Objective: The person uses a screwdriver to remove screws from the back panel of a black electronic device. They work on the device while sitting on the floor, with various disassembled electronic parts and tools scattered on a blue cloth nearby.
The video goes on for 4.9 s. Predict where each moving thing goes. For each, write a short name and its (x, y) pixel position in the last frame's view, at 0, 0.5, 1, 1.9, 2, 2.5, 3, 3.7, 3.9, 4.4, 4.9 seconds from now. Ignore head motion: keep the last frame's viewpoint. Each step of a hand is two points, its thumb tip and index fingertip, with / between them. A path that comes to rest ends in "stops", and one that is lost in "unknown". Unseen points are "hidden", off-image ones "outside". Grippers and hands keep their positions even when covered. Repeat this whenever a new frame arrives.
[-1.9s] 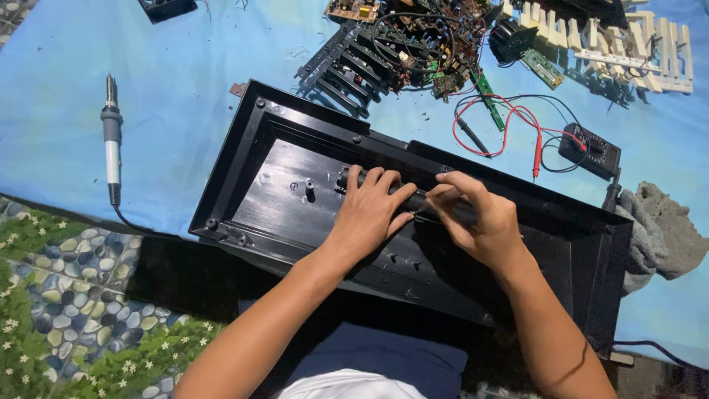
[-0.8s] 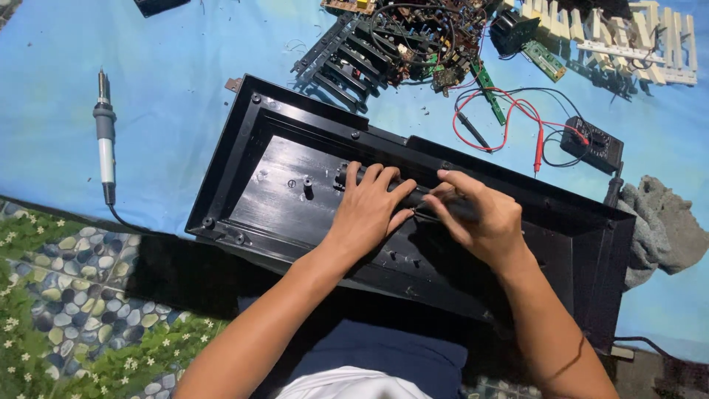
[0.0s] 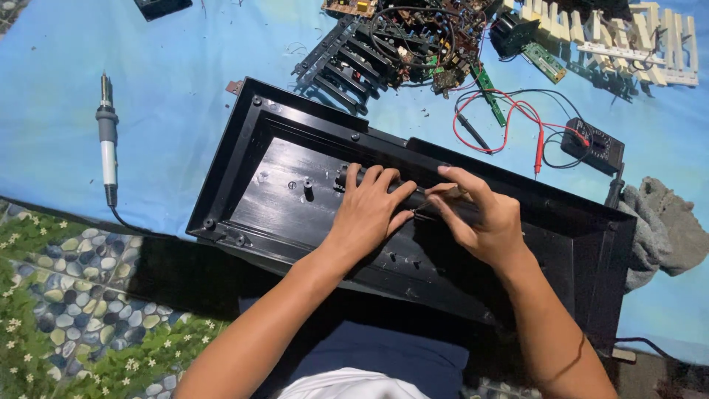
small screwdriver with clear handle and metal cap: (454, 201) (455, 203) (455, 201) (452, 203) (455, 203) (453, 203) (453, 203) (452, 202) (450, 201) (449, 200) (495, 157)
right hand: (434, 197)/(439, 166) (432, 198)/(439, 166) (438, 192)/(444, 164) (429, 198)/(434, 166) (432, 194)/(440, 163) (432, 197)/(438, 160) (432, 197)/(437, 165) (431, 197)/(437, 158) (431, 197)/(437, 156) (426, 194)/(430, 166) (478, 156)/(494, 123)

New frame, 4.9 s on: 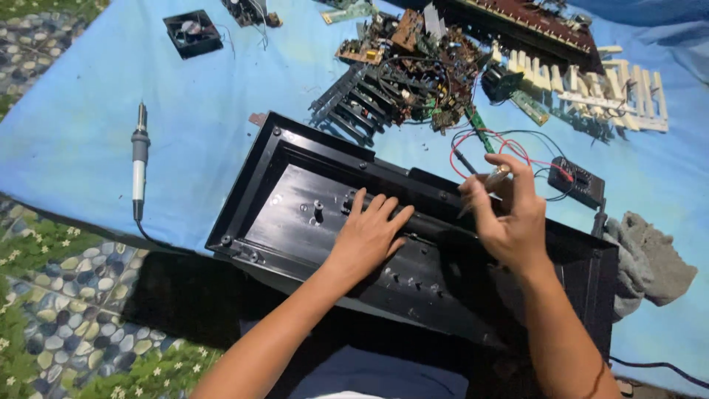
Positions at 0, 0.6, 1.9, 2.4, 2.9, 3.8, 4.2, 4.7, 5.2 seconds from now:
small screwdriver with clear handle and metal cap: (487, 185) (437, 139) (396, 165) (375, 204) (370, 199) (366, 200) (365, 196) (363, 193) (361, 191)
left hand: (403, 239)/(409, 209) (328, 227)/(314, 183) (320, 228)/(316, 204) (323, 228)/(315, 206) (327, 227)/(322, 207) (327, 227)/(321, 209) (328, 223)/(320, 200) (346, 226)/(331, 181) (344, 217)/(344, 195)
right hand: (473, 184)/(485, 156) (434, 149)/(433, 139) (395, 174)/(386, 156) (382, 209)/(365, 197) (373, 205)/(357, 184) (374, 201)/(357, 190) (374, 200)/(359, 188) stops

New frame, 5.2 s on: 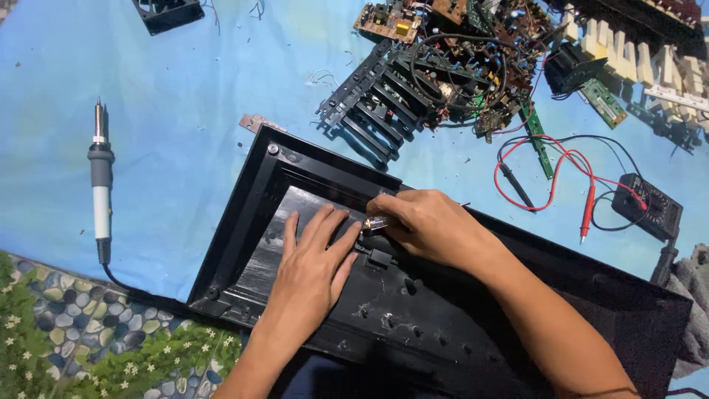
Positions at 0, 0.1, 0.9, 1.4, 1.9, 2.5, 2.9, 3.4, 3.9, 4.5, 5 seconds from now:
small screwdriver with clear handle and metal cap: (379, 223) (381, 224) (369, 223) (378, 206) (390, 194) (449, 200) (409, 224) (405, 220) (407, 223) (405, 215) (405, 212)
right hand: (394, 230)/(376, 213) (395, 231)/(377, 213) (377, 222)/(373, 217) (381, 220)/(379, 197) (386, 216)/(393, 189) (429, 209)/(422, 193) (408, 227)/(403, 210) (406, 217)/(402, 202) (404, 218)/(401, 203) (405, 209)/(405, 197) (400, 206)/(406, 190)

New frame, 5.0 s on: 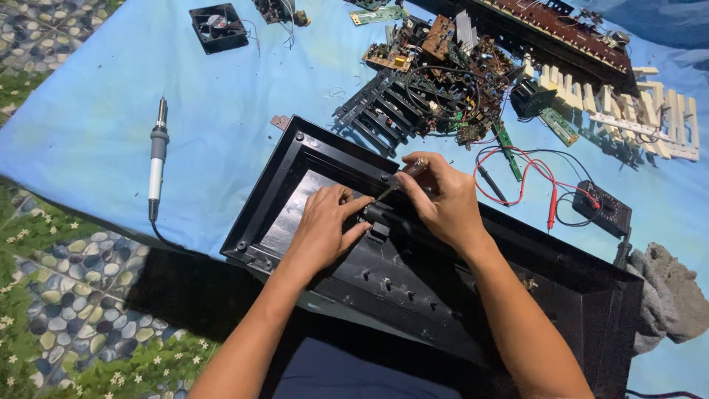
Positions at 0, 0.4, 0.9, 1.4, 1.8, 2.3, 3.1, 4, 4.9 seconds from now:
right hand: (398, 176)/(403, 162) (403, 176)/(406, 148) (395, 178)/(397, 145) (400, 176)/(404, 147) (397, 175)/(403, 148) (400, 169)/(408, 145) (392, 177)/(393, 147) (388, 181)/(388, 146) (382, 181)/(389, 146)

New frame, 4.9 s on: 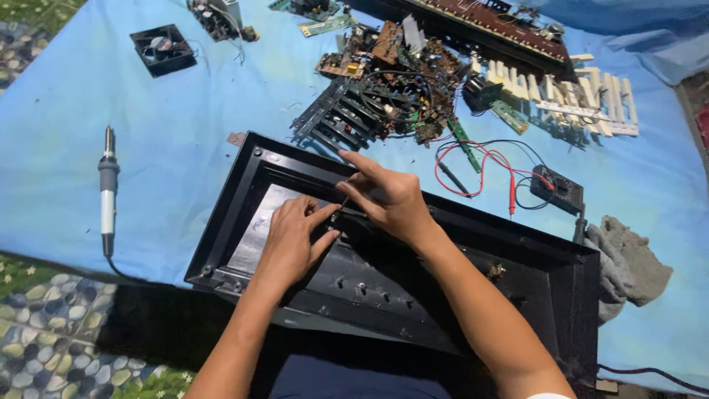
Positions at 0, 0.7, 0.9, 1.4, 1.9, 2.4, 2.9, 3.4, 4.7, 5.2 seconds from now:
small screwdriver with clear handle and metal cap: (354, 193) (353, 191) (355, 191) (354, 190) (352, 191) (351, 191) (351, 191) (351, 190) (349, 191) (433, 147)
right hand: (342, 189)/(344, 154) (343, 186)/(340, 147) (341, 189)/(337, 146) (345, 185)/(344, 143) (345, 188)/(339, 144) (345, 186)/(341, 146) (342, 187)/(341, 151) (343, 186)/(337, 143) (339, 188)/(333, 153) (426, 156)/(423, 144)

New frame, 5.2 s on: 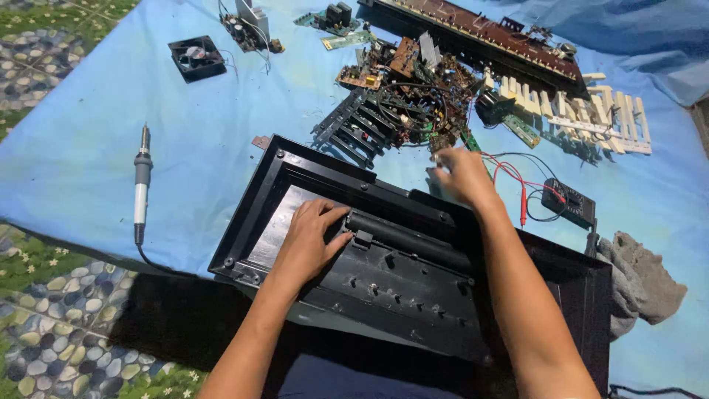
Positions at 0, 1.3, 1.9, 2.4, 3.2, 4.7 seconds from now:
small screwdriver with clear handle and metal cap: (443, 164) (438, 160) (434, 162) (372, 206) (357, 227) (368, 229)
right hand: (436, 172)/(434, 161) (428, 171)/(429, 156) (425, 170)/(422, 161) (368, 220)/(365, 203) (357, 238)/(358, 229) (347, 226)/(351, 227)

